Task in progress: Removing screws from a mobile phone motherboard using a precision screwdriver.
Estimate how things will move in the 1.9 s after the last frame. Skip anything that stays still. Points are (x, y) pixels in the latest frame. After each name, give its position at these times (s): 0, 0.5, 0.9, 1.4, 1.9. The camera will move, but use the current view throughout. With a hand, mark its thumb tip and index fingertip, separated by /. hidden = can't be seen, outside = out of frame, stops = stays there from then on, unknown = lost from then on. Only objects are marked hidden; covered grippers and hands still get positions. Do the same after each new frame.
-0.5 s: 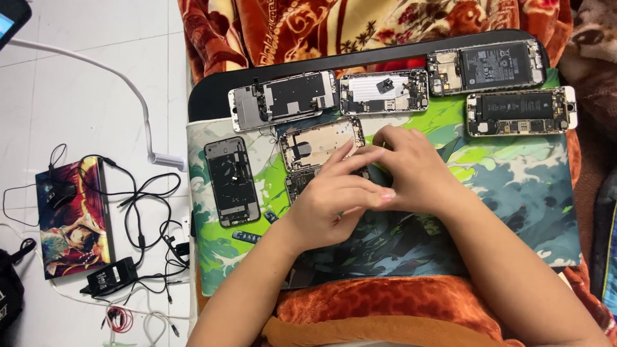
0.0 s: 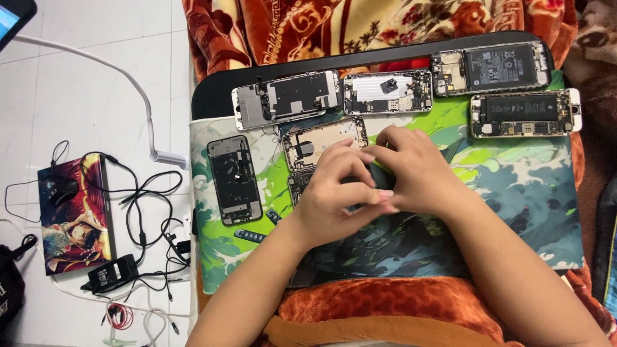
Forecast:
small precision screwdriver: hidden hidden (304, 131) (330, 142) (337, 150)
left hand: (388, 196)/(385, 197) (373, 181)/(381, 168) (308, 130)/(298, 113) (341, 141)/(338, 128) (344, 148)/(338, 135)
right hand: (364, 200)/(366, 154) (367, 199)/(360, 153) (364, 204)/(363, 155) (364, 183)/(364, 156) (363, 163)/(363, 155)

